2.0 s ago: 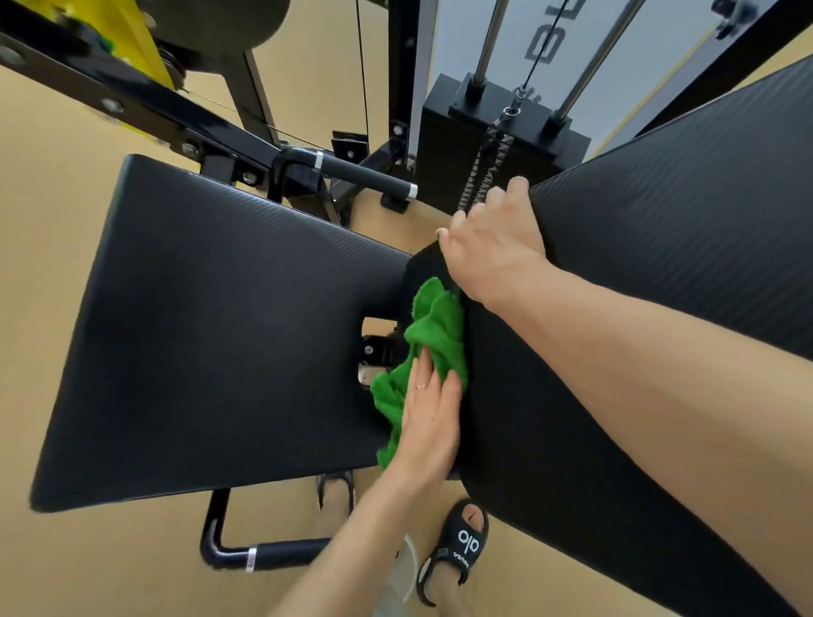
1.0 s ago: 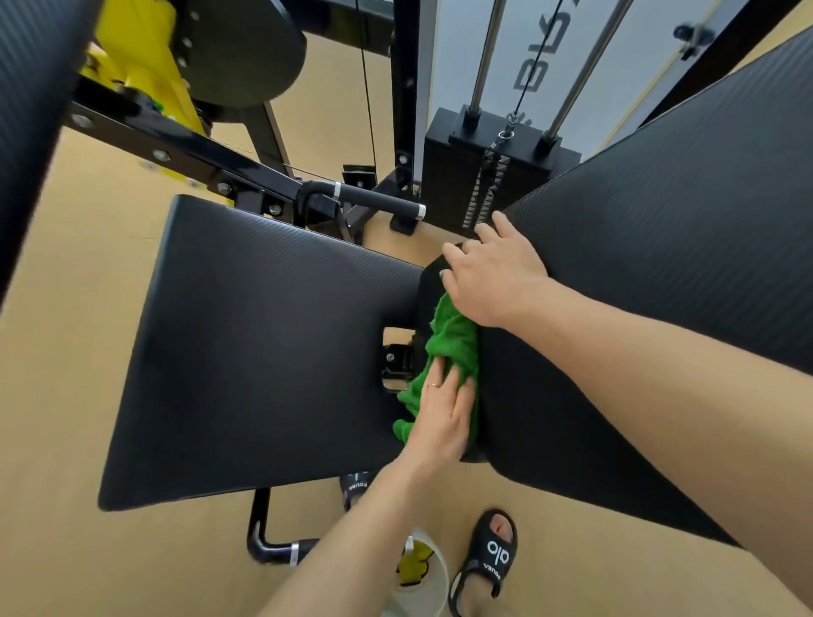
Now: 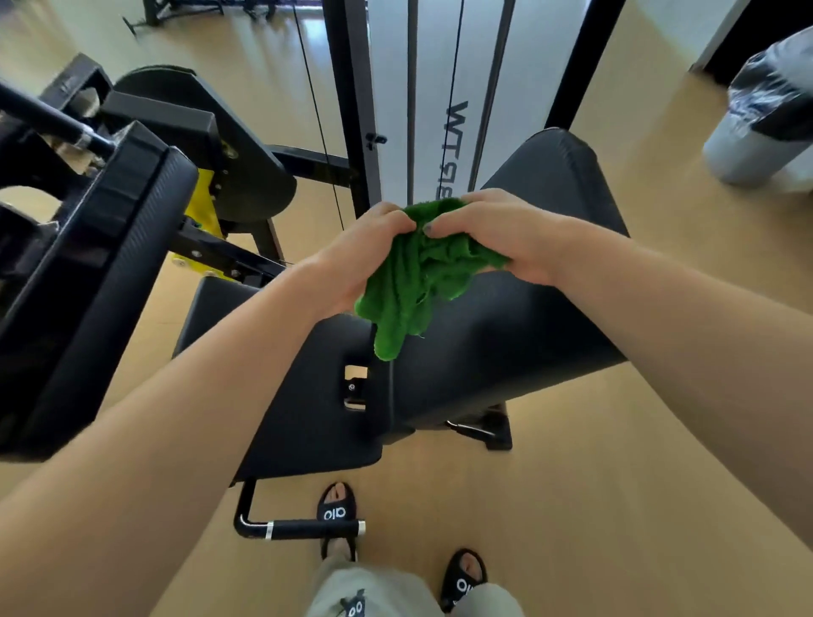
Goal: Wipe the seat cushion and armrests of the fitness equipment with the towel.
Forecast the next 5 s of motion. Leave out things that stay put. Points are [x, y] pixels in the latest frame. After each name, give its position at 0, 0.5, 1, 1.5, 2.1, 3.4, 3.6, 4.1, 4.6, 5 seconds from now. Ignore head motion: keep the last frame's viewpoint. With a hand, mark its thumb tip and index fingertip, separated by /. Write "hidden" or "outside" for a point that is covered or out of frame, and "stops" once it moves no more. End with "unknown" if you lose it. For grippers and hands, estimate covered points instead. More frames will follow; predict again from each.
green towel: [419, 265] [592, 207] outside outside hidden hidden hidden hidden hidden hidden
left hand: [417, 223]/[424, 229] [598, 149]/[610, 138] outside outside unknown
right hand: [428, 234]/[425, 234] [631, 122]/[621, 122] outside outside unknown

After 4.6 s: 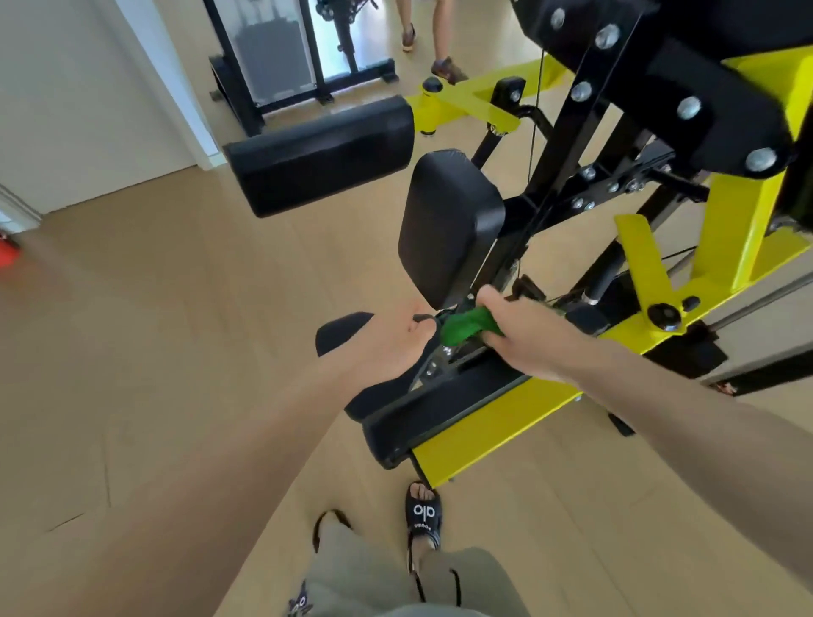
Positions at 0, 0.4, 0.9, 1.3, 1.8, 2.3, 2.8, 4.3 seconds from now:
green towel: [466, 326] [452, 350] [517, 318] [429, 366] [542, 289] [355, 419] [352, 409] [325, 126]
left hand: [423, 320]/[422, 332] [413, 304]/[422, 326] [425, 334]/[427, 359] [403, 324]/[407, 334] [361, 322]/[393, 331] [283, 324]/[324, 337] [267, 271]/[299, 296] [367, 92]/[363, 118]
right hand: [481, 329]/[485, 315] [376, 395]/[386, 404] [523, 293]/[547, 323] [430, 349]/[457, 371] [483, 337]/[495, 346] [368, 401]/[381, 416] [357, 390]/[369, 403] [308, 122]/[329, 129]

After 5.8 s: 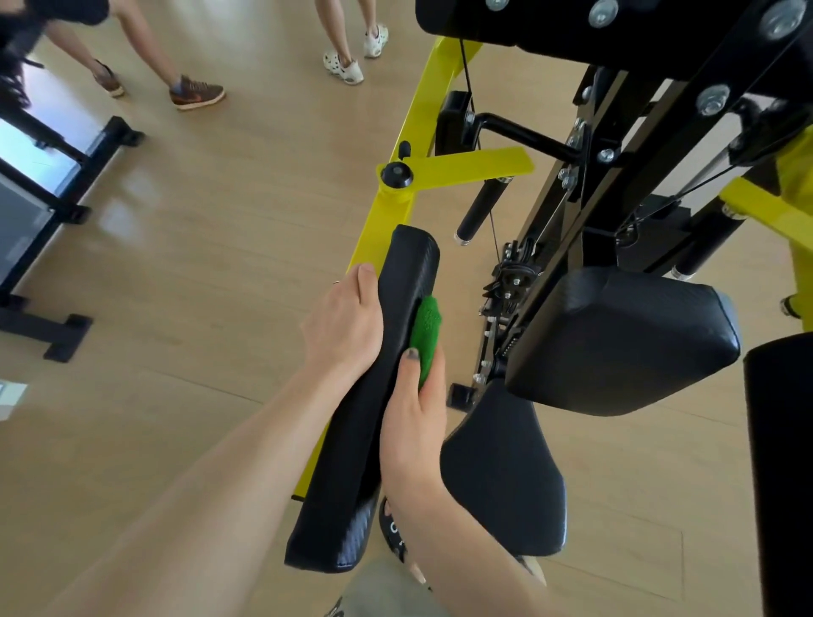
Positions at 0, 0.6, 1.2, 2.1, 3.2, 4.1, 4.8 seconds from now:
green towel: [426, 331] [439, 307] [435, 304] [385, 403] [400, 447] [340, 480] [572, 232]
left hand: [361, 262]/[371, 288] [360, 261]/[367, 295] [359, 262]/[369, 289] [357, 262]/[369, 283] [353, 263]/[370, 291] [363, 272]/[374, 298] [502, 250]/[489, 214]
right hand: [413, 353]/[419, 324] [438, 304]/[417, 314] [426, 325]/[418, 308] [364, 436]/[390, 379] [387, 464]/[398, 426] [310, 550]/[303, 496] [554, 279]/[554, 245]

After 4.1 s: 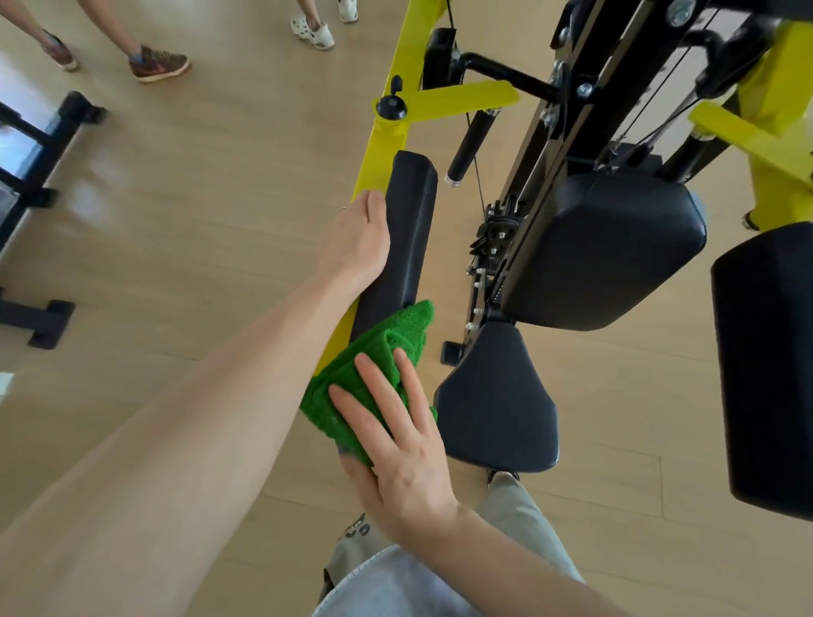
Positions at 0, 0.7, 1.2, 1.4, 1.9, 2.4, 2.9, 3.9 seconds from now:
green towel: [368, 369] [563, 129] [635, 176] [658, 181] [663, 184] [622, 169] [675, 226] [668, 233]
left hand: [371, 190]/[382, 218] [501, 153]/[487, 125] [620, 116]/[604, 133] [605, 131]/[620, 173] [574, 145]/[589, 187] [551, 153]/[570, 187] [555, 164]/[562, 186] [563, 166]/[566, 184]
right hand: [348, 426]/[337, 384] [550, 173]/[547, 145] [649, 193]/[639, 178] [670, 193]/[658, 182] [684, 190]/[672, 175] [645, 175]/[631, 166] [718, 207]/[687, 206] [695, 216]/[678, 220]

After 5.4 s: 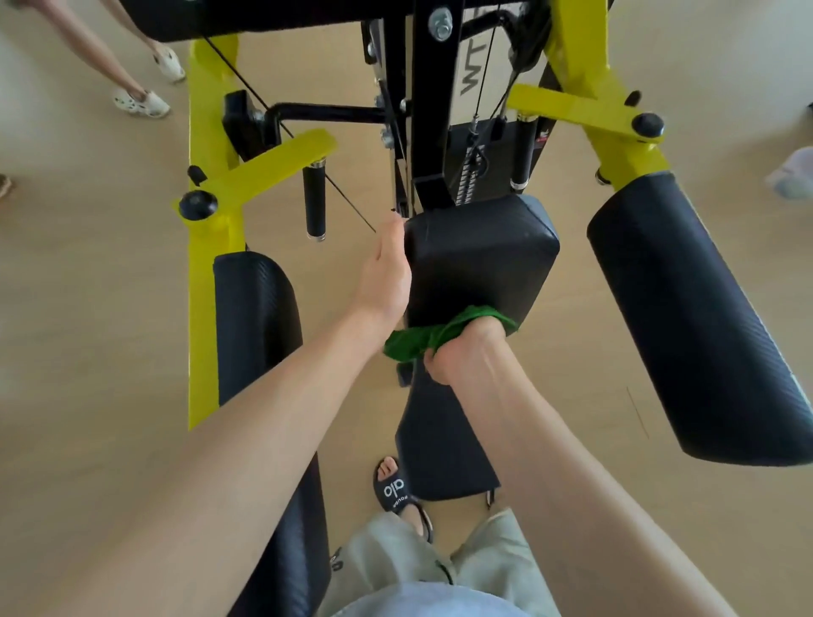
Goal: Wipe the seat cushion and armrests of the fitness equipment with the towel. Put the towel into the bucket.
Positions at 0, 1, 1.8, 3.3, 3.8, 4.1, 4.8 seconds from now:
green towel: [445, 331] [446, 294] [435, 213] [541, 222] [540, 307] [526, 322] [511, 327]
left hand: [399, 212]/[404, 221] [395, 222]/[435, 243] [364, 159]/[412, 175] [410, 180]/[449, 206] [410, 186]/[449, 204] [411, 196]/[438, 225] [555, 198]/[546, 184]
right hand: [484, 346]/[461, 332] [436, 284]/[457, 295] [393, 282]/[393, 274] [546, 210]/[533, 221] [531, 304]/[526, 301] [528, 327]/[512, 329] [538, 283]/[520, 290]

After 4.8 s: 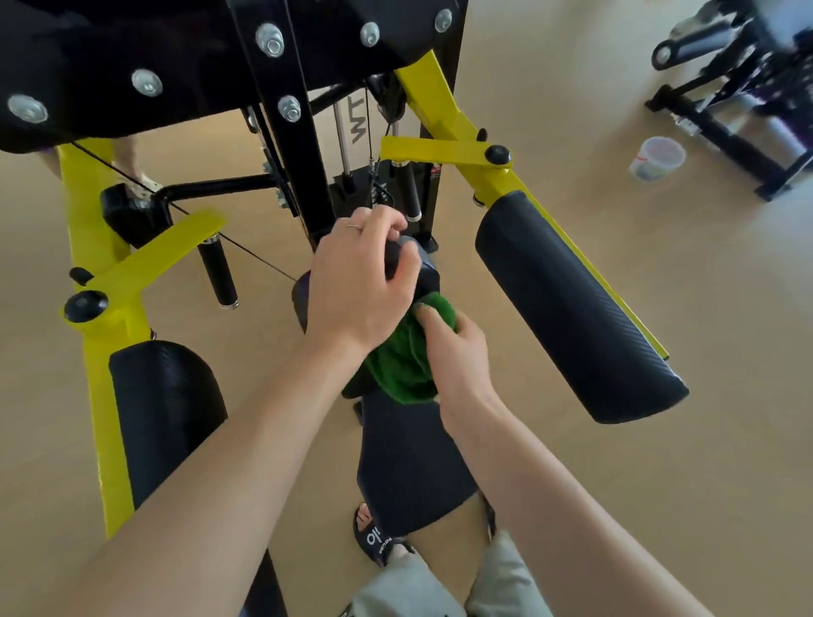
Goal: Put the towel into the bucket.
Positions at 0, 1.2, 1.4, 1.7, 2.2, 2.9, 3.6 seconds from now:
green towel: [409, 354] outside outside outside outside outside outside
left hand: [410, 240]/[403, 228] outside outside outside outside outside outside
right hand: [422, 311]/[410, 319] outside outside outside outside outside outside/[803, 3]

